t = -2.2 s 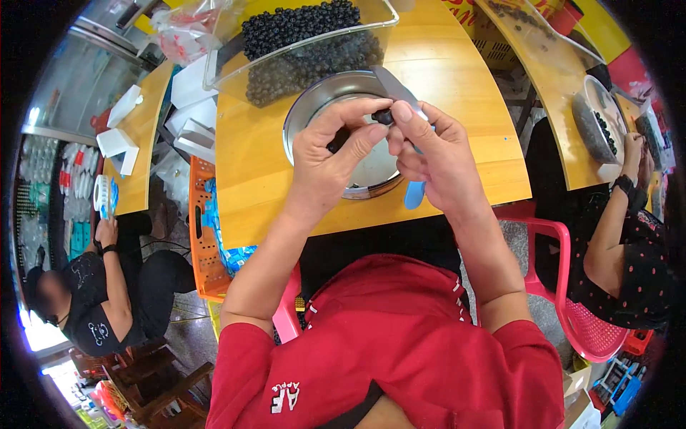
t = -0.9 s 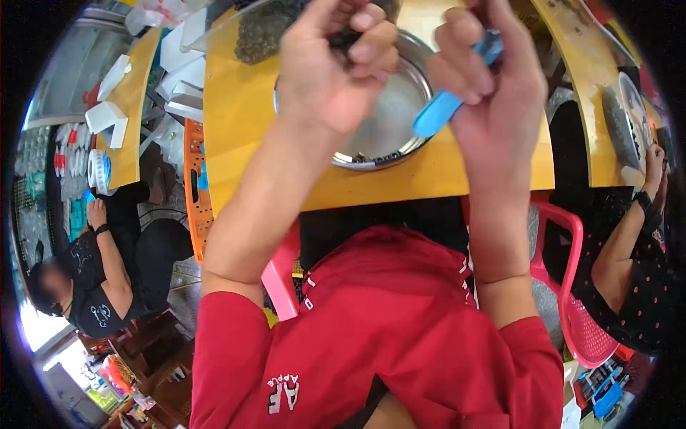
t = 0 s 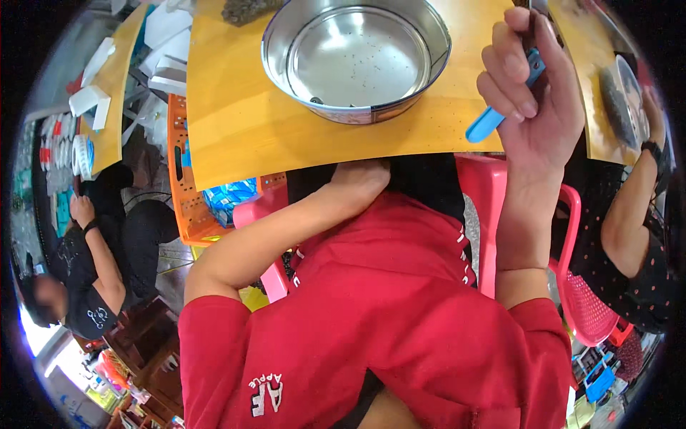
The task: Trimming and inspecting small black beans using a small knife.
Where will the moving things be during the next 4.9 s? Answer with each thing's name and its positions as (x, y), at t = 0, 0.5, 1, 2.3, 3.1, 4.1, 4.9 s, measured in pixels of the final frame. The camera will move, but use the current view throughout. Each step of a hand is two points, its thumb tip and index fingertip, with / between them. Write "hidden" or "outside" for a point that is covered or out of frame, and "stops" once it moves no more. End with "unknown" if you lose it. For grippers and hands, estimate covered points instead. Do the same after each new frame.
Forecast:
small knife with blue handle: (531, 64) (532, 73) (511, 64) (487, 46) (449, 32) (428, 32) (434, 33)
handful of black beans: hidden hidden hidden (328, 46) (337, 36) (330, 29) (331, 29)
small black bean: hidden hidden hidden (361, 65) (394, 23) (379, 14) (384, 18)
left hand: (378, 174)/(377, 169) (380, 153)/(381, 148) (362, 191)/(359, 192) (350, 76)/(350, 64) (395, 41)/(403, 14) (378, 17)/(386, 7) (370, 24)/(380, 9)
right hand: (572, 40)/(577, 47) (549, 49)/(516, 36) (522, 45)/(491, 35) (488, 27)/(459, 25) (417, 16)/(405, 5) (424, 16)/outside (428, 15)/(389, 7)

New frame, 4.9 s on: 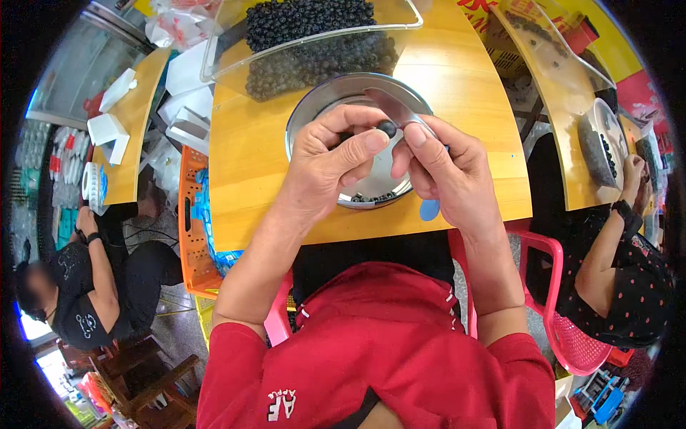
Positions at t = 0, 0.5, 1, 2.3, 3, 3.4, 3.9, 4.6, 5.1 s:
small knife with blue handle: (423, 142) (456, 132) (443, 123) (433, 141) (417, 154) (415, 149) (438, 134) (472, 123) (473, 130)
handful of black beans: (345, 137) (326, 145) hidden (344, 157) (337, 151) (338, 146) (329, 141) (317, 134) (350, 133)
small black bean: (369, 199) (369, 199) (363, 201) (389, 141) (379, 137) (378, 133) (390, 129) hidden hidden
left hand: (375, 136)/(383, 119) (352, 107)/(350, 129) (353, 200)/(357, 186) (391, 157)/(388, 136) (376, 146)/(372, 130) (367, 143)/(371, 121) (378, 139)/(390, 119) (328, 94)/(335, 121) (392, 200)/(401, 183)
right hand: (419, 128)/(390, 117) (456, 112)/(424, 100) (443, 109)/(413, 105) (409, 130)/(401, 128) (414, 141)/(388, 117) (414, 139)/(384, 116) (417, 118)/(395, 101) (468, 109)/(441, 96) (471, 116)/(447, 107)

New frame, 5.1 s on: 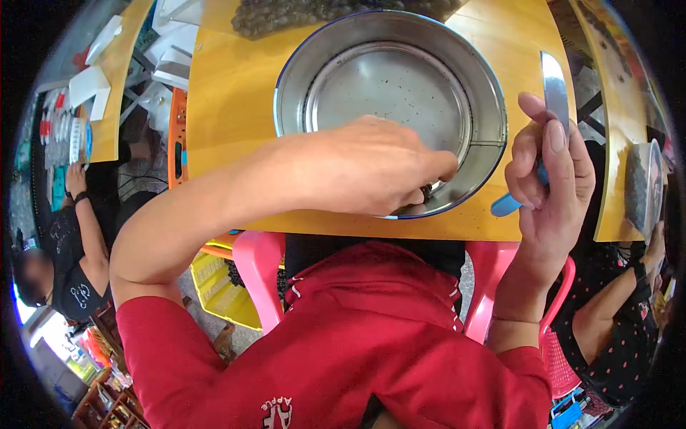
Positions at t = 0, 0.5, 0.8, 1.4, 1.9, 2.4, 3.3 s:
small knife with blue handle: (552, 145) (554, 149) (514, 159) (519, 166) (493, 177) (487, 167) (501, 149)
handful of black beans: (375, 107) (414, 107) (402, 136) (372, 148) (367, 198) (363, 199) (233, 193)
small black bean: (427, 192) (481, 124) (471, 132) (455, 150) (443, 135) (435, 131) hidden
left hand: (416, 194)/(431, 172) (468, 142)/(475, 114) (469, 164)/(467, 107) (446, 165)/(454, 132) (422, 132)/(432, 116) (403, 128)/(423, 104) (213, 143)/(254, 143)
right hand: (556, 126)/(523, 95) (543, 133)/(521, 105) (498, 141)/(475, 99) (491, 148)/(466, 99) (505, 172)/(466, 102) (487, 159)/(442, 96) (512, 130)/(467, 85)

